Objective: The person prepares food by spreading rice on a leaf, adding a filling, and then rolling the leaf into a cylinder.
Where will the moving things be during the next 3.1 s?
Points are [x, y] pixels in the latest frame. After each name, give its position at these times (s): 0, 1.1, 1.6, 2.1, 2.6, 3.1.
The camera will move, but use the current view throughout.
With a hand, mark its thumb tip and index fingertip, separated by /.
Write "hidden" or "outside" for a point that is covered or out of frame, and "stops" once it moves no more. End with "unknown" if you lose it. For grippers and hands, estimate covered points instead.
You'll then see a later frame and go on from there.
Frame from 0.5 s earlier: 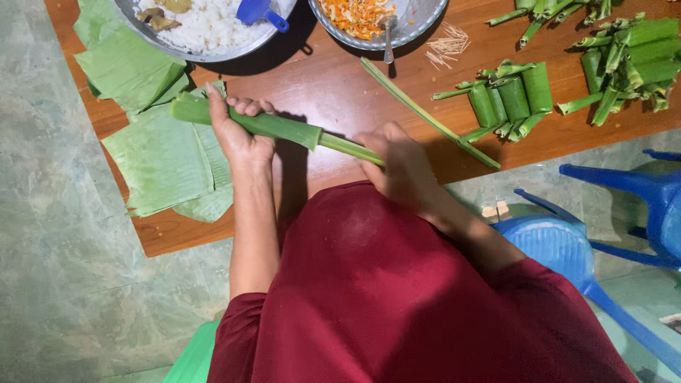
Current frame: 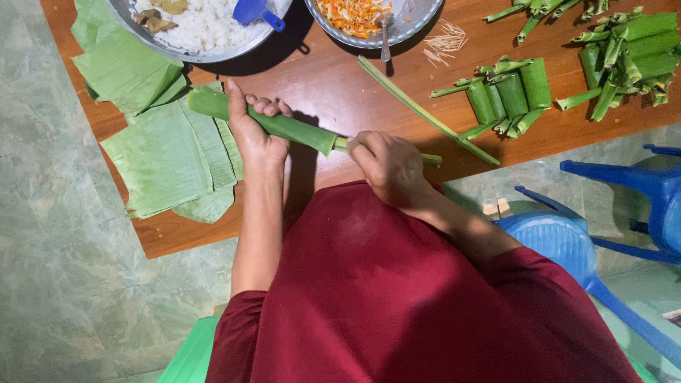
rolled banana leaf tube: [264, 121] [266, 120] [270, 114] [264, 110] [263, 105] [237, 106]
short thick green leaf stalk: [349, 146] [364, 153] [357, 143] [361, 139] [361, 142] [385, 147]
left hand: [225, 84]/[247, 105] [227, 82]/[251, 103] [234, 76]/[255, 97] [223, 70]/[247, 92] [230, 65]/[249, 88] [216, 68]/[227, 93]
right hand: [355, 153]/[351, 145] [358, 157]/[355, 142] [362, 146]/[358, 136] [365, 146]/[363, 134] [353, 144]/[354, 127] [389, 155]/[384, 140]

